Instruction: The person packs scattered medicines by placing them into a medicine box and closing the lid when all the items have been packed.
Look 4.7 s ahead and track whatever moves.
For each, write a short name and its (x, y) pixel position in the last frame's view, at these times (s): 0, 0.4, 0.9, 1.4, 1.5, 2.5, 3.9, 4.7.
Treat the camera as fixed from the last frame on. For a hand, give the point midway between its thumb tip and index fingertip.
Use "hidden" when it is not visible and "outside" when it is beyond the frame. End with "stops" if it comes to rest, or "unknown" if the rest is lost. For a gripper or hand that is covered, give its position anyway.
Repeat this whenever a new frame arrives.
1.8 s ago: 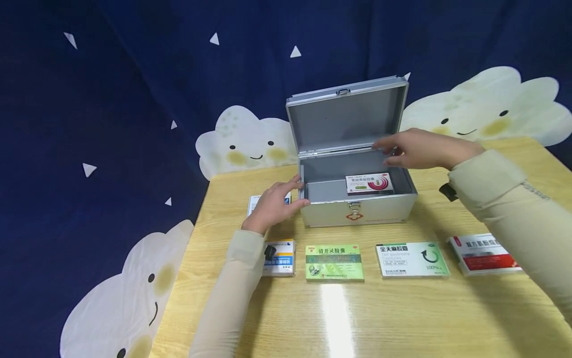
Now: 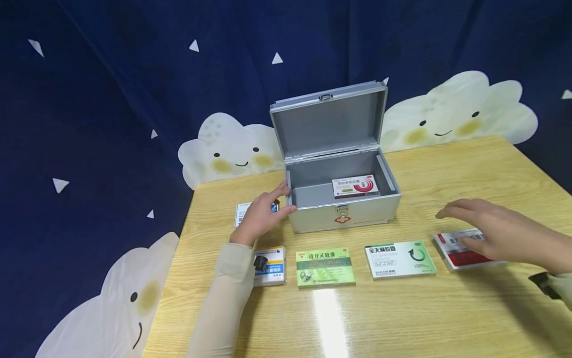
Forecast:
right hand: (449, 230) (450, 236) (448, 248) (448, 253) (448, 254) (452, 257) (451, 257) (451, 252)

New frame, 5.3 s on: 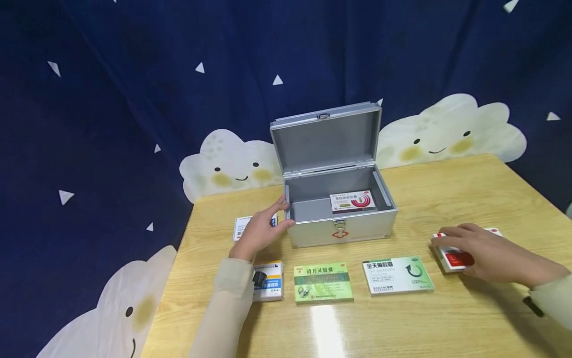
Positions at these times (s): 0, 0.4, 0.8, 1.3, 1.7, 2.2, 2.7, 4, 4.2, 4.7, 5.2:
red and white medicine box with pink circle: (472, 250) (475, 248) (473, 243) (475, 241) (476, 240) (478, 237) (480, 231) (462, 217) (452, 211) (435, 202) (419, 196)
right hand: (449, 257) (450, 254) (447, 249) (451, 247) (452, 246) (454, 243) (454, 239) (436, 229) (427, 223) (410, 217) (398, 210)

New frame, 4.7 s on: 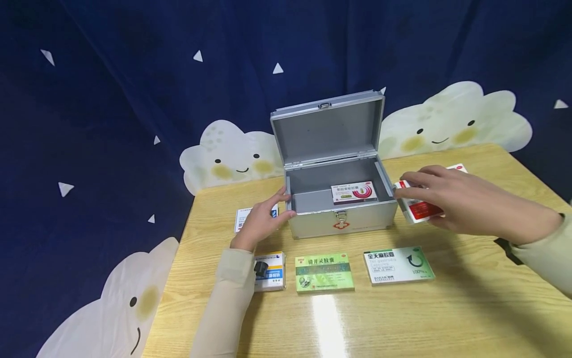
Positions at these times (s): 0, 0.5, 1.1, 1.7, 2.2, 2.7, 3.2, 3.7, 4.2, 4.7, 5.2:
red and white medicine box with pink circle: (438, 194) (422, 187) (401, 176) (383, 173) (371, 176) (357, 179) (351, 178) (348, 177) stops
right hand: (412, 209) (401, 202) (382, 190) (365, 182) (353, 186) (340, 188) (333, 187) stops

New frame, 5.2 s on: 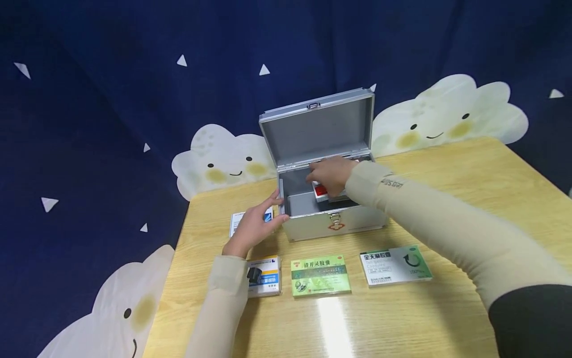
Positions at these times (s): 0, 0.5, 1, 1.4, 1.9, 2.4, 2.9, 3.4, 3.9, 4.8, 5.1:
red and white medicine box with pink circle: (338, 179) (344, 176) (344, 181) (346, 182) (347, 184) (348, 185) (347, 186) (346, 186) (347, 186) (347, 191) (347, 191)
right hand: (322, 189) (328, 185) (330, 188) (330, 189) (331, 190) (330, 190) (331, 193) (329, 191) (329, 190) (330, 189) (330, 180)

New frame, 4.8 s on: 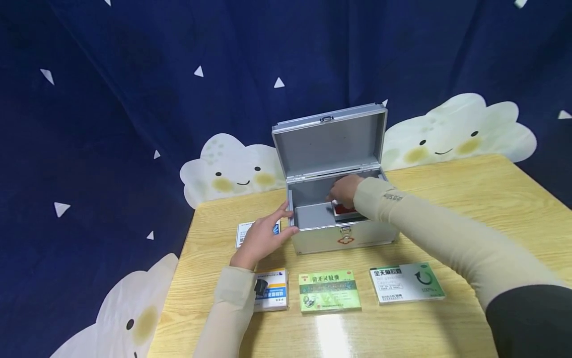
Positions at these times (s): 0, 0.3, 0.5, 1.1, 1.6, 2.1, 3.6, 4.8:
right hand: (339, 201) (341, 192) (343, 191) (370, 193) (386, 204) (393, 233) (398, 280) (394, 288)

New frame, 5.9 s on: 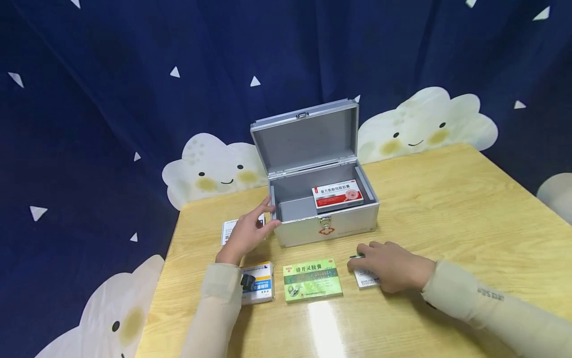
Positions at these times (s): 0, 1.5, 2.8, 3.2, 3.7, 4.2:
white and green medicine box with circular arrow: (384, 268) (384, 268) (385, 266) (383, 268) (382, 260) (384, 250)
right hand: (367, 272) (369, 276) (370, 271) (367, 272) (364, 265) (366, 256)

